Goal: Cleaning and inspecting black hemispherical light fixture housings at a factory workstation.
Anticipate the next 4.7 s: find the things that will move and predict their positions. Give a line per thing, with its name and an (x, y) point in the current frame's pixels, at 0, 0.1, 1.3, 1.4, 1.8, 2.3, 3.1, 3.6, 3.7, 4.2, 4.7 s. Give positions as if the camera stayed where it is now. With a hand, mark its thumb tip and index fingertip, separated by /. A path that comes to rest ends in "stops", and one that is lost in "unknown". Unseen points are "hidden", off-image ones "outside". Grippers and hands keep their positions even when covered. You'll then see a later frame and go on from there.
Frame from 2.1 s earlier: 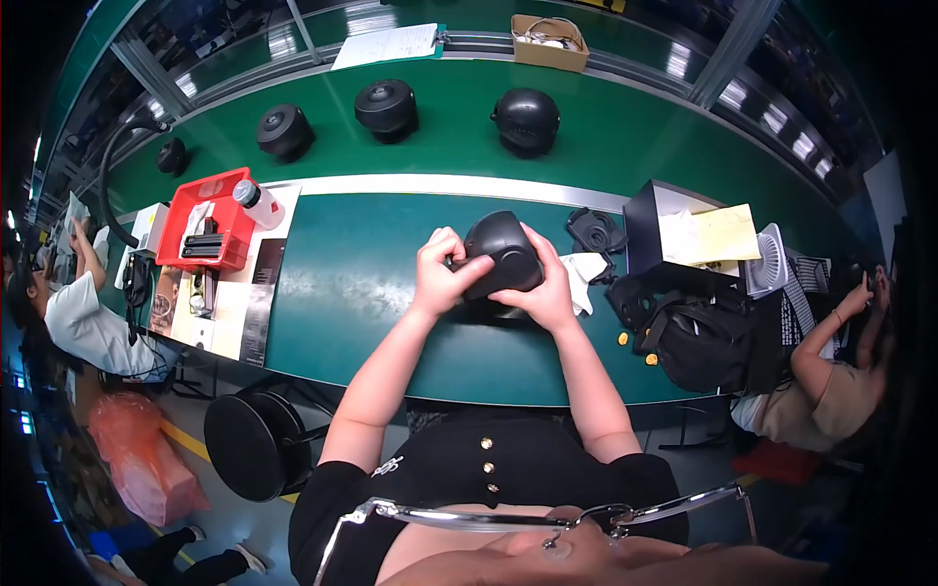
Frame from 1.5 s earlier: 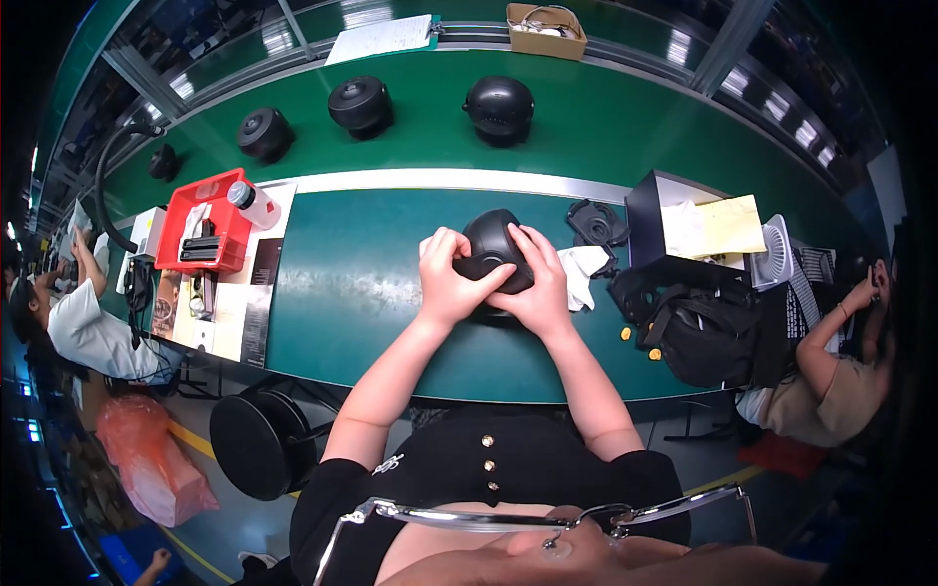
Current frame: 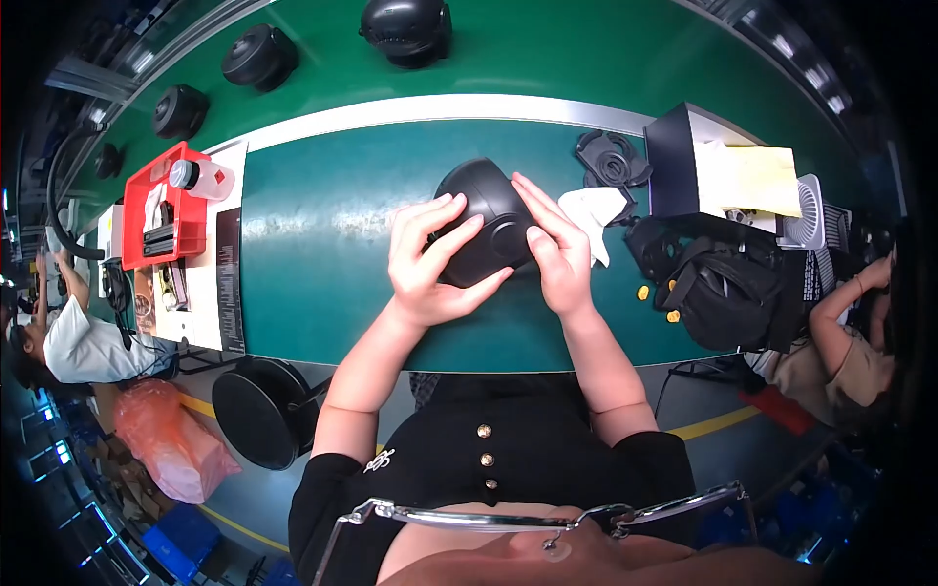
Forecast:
black dome light housing: (481, 223) (479, 222) (479, 258) (477, 259) (463, 240) (469, 60) (510, 14) stops
black dome light housing: (406, 26) (406, 26) (406, 26) (406, 26) (406, 26) (406, 26) (398, 110) (470, 205) (480, 206) (468, 197) (440, 185)
right hand: (529, 235)/(516, 186) (529, 234)/(515, 186) (529, 316)/(516, 209) (527, 312)/(516, 208) (509, 292)/(512, 189) (493, 101)/(503, 30) (474, 105)/(476, 62) (481, 153)/(454, 151) (494, 147)/(450, 158) (480, 189)/(489, 172) (635, 225)/(646, 211)

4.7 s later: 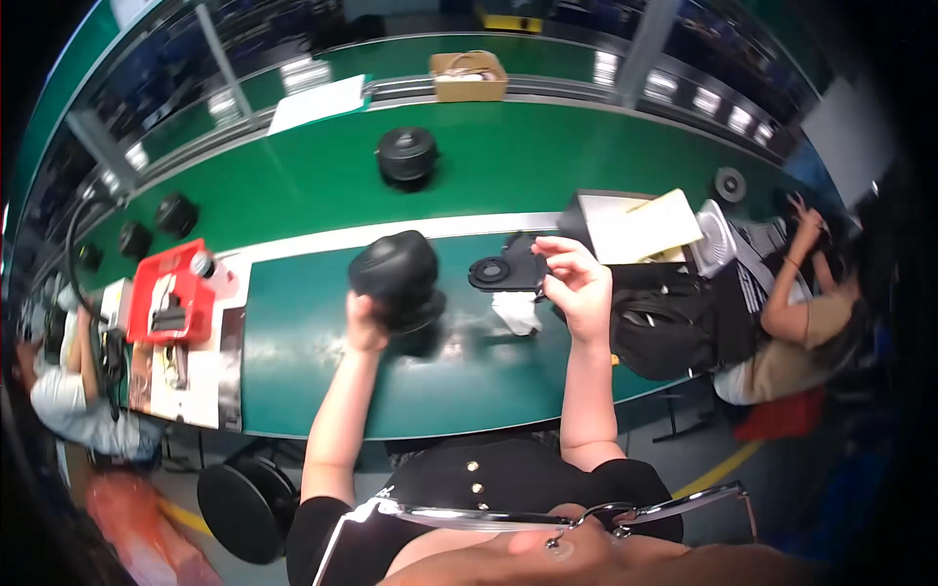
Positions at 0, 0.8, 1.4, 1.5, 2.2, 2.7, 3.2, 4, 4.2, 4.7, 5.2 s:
black dome light housing: (394, 277) (435, 299) (431, 295) (422, 292) (404, 286) (413, 283) (396, 283) (380, 289) (392, 265) (466, 139) (450, 157)
white wiping cloth: (516, 311) (516, 311) (516, 311) (516, 311) (414, 251) (465, 271) (488, 261) (481, 298) (488, 289) stops
flat black plastic insert: (506, 272) hidden hidden hidden (514, 290) (514, 290) (514, 290) (514, 290) (514, 290) (514, 290) hidden
left hand: (364, 299)/(385, 262) (438, 358)/(393, 263) (453, 332)/(407, 275) (444, 325)/(400, 271) (434, 306)/(404, 266) (438, 306)/(407, 262) (439, 308)/(369, 255) (365, 286)/(361, 259) (375, 281)/(396, 261) (417, 288)/(402, 266) (411, 289)/(403, 273)
right hand: (536, 282)/(540, 269) (482, 276)/(440, 269) (480, 268)/(436, 269) (476, 274)/(464, 260) (423, 278)/(416, 251) (484, 293)/(472, 287) (495, 255)/(488, 240) (464, 288)/(468, 260) (444, 284)/(443, 244) (465, 165)/(479, 109) (434, 253)/(436, 218)

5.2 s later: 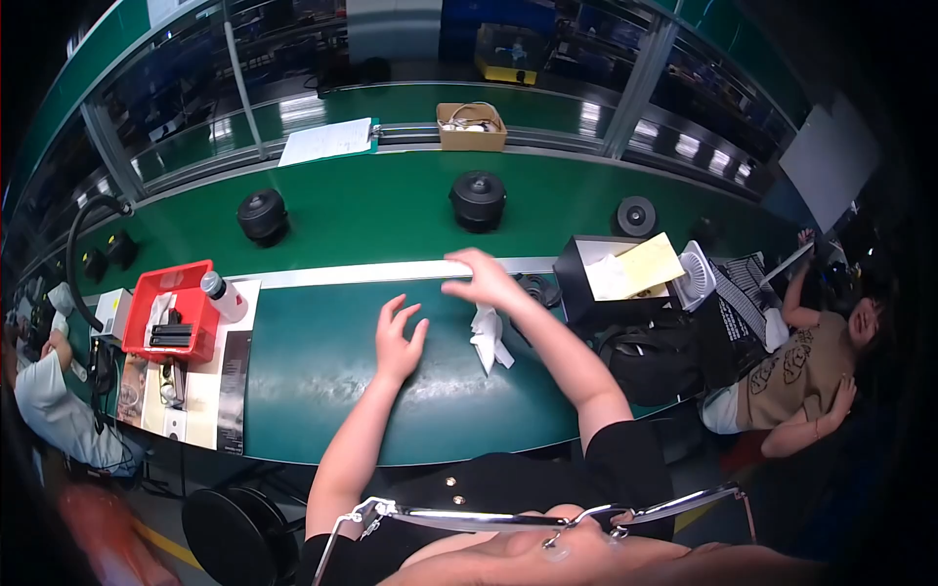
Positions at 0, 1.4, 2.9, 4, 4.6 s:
black dome light housing: (635, 217) (635, 217) (566, 213) (370, 313) (393, 313)
left hand: (427, 323)/(420, 307) (389, 318)/(388, 307) (415, 322)/(414, 313) (317, 316)/(350, 286) (339, 306)/(398, 290)
right hand: (450, 290)/(452, 258) (466, 337)/(468, 331) (555, 202)/(572, 185) (441, 297)/(446, 289) (439, 315)/(434, 250)

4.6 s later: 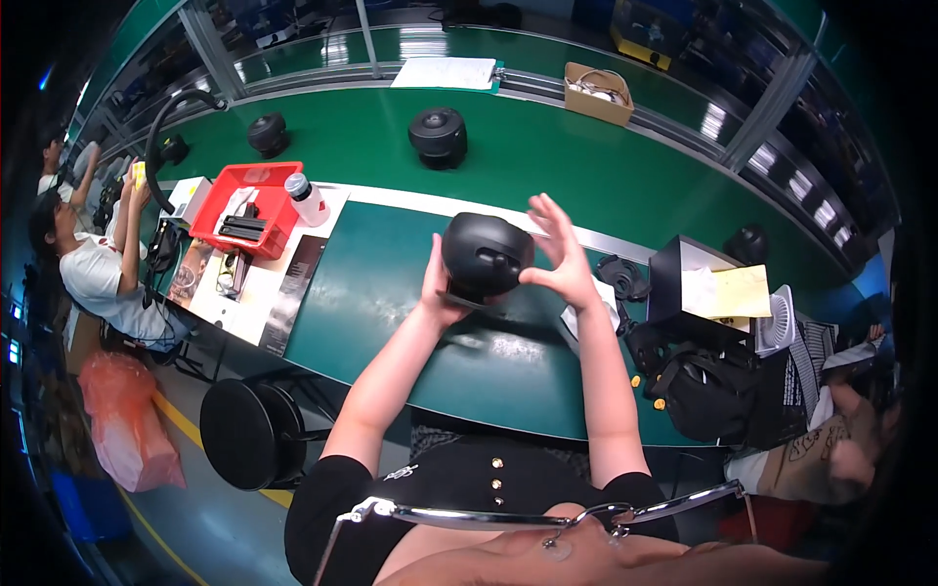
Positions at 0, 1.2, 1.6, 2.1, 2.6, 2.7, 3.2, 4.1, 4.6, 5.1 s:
black dome light housing: (485, 256) (512, 198) (508, 143) (463, 141) stops
black dome light housing: (747, 243) (747, 243) (747, 243) (702, 225) (564, 211) (511, 248) (473, 251) (500, 277) (511, 285) (509, 295)
left hand: (427, 235)/(492, 235) (483, 254)/(473, 230) (491, 261)/(484, 243) (494, 261)/(490, 251) (475, 249)/(466, 224) (455, 251)/(465, 226) (412, 234)/(450, 234) (464, 249)/(500, 251) (519, 331)/(486, 235) (516, 331)/(495, 251)
right hand: (528, 273)/(540, 205) (580, 200)/(542, 198) (542, 174)/(548, 141) (719, 204)/(751, 215) (561, 205)/(565, 170) (509, 240)/(505, 202) (507, 255)/(514, 252) (506, 314)/(543, 242) (508, 311)/(552, 257) (567, 273)/(548, 271)

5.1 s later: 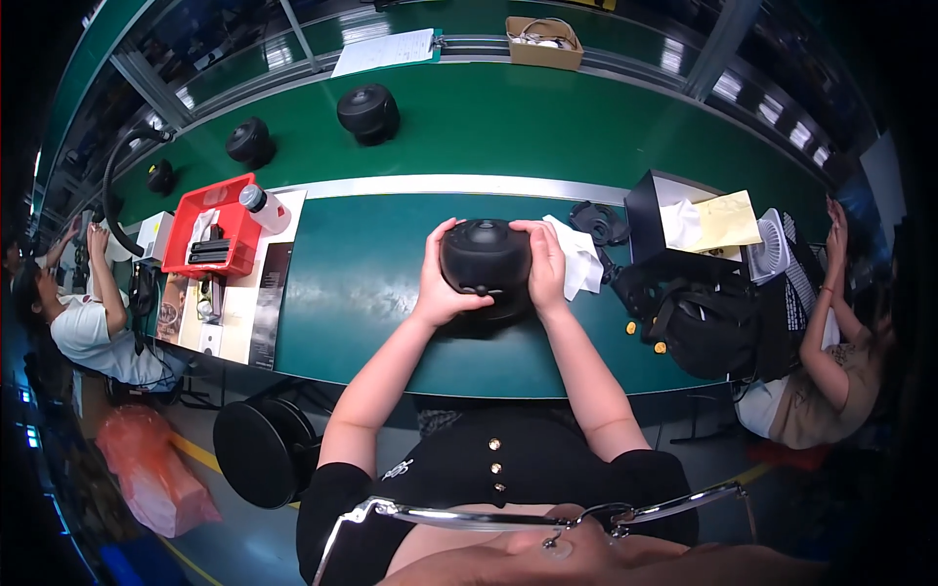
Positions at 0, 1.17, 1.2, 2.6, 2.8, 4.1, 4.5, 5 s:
white wiping cloth: (576, 258) (576, 258) (576, 258) (576, 258) (576, 258) (562, 253) (538, 264) (514, 255)
left hand: (493, 299)/(456, 220) (499, 298)/(444, 215) (499, 298)/(444, 215) (425, 240)/(446, 253) (440, 248)/(454, 244) (474, 263)/(465, 244) stops
right hand: (535, 229)/(515, 230) (551, 227)/(505, 224) (551, 227)/(505, 224) (539, 239)/(502, 238) (542, 236)/(504, 234) (571, 264)/(577, 252) (548, 259)/(552, 256) (531, 278)/(521, 260)

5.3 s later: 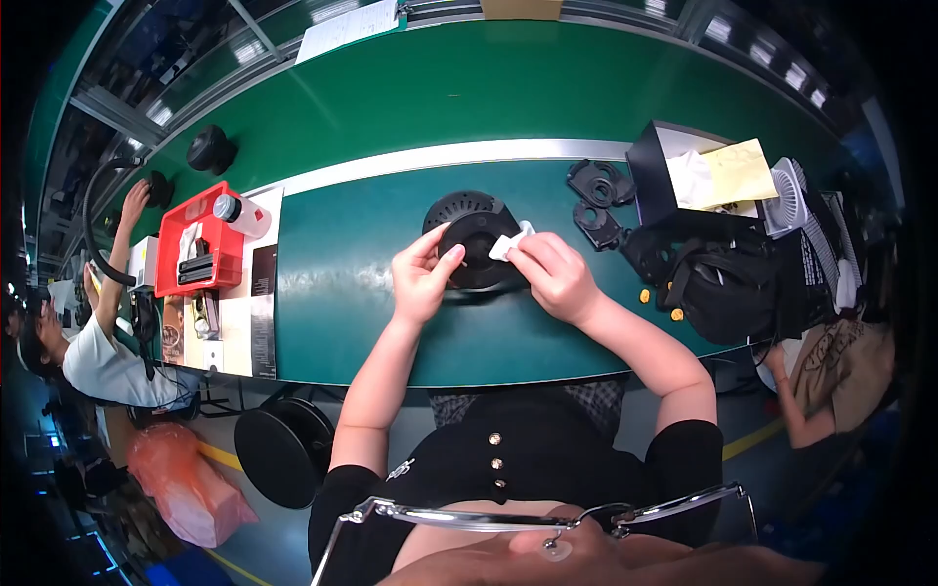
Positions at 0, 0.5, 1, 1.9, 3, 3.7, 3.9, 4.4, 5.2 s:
black dome light housing: (472, 243) (468, 241) (473, 245) (478, 252) (488, 246) (493, 248) (487, 262) (492, 240) (505, 76)
white wiping cloth: (510, 243) (493, 230) (554, 253) (557, 242) stops
left hand: (457, 248)/(451, 219) (452, 243)/(449, 217) (450, 236)/(452, 211) (468, 244)/(473, 221) (451, 243)/(459, 215) (450, 303)/(425, 220) (478, 355)/(407, 237) (490, 287)/(462, 221) (442, 213)/(404, 185)
right hand: (525, 266)/(514, 248) (519, 251)/(503, 235) (579, 240)/(574, 230) (512, 250)/(507, 222) (556, 200)/(525, 187) (483, 315)/(549, 193) (483, 333)/(553, 213) (506, 294)/(520, 186) (516, 96)/(495, 52)

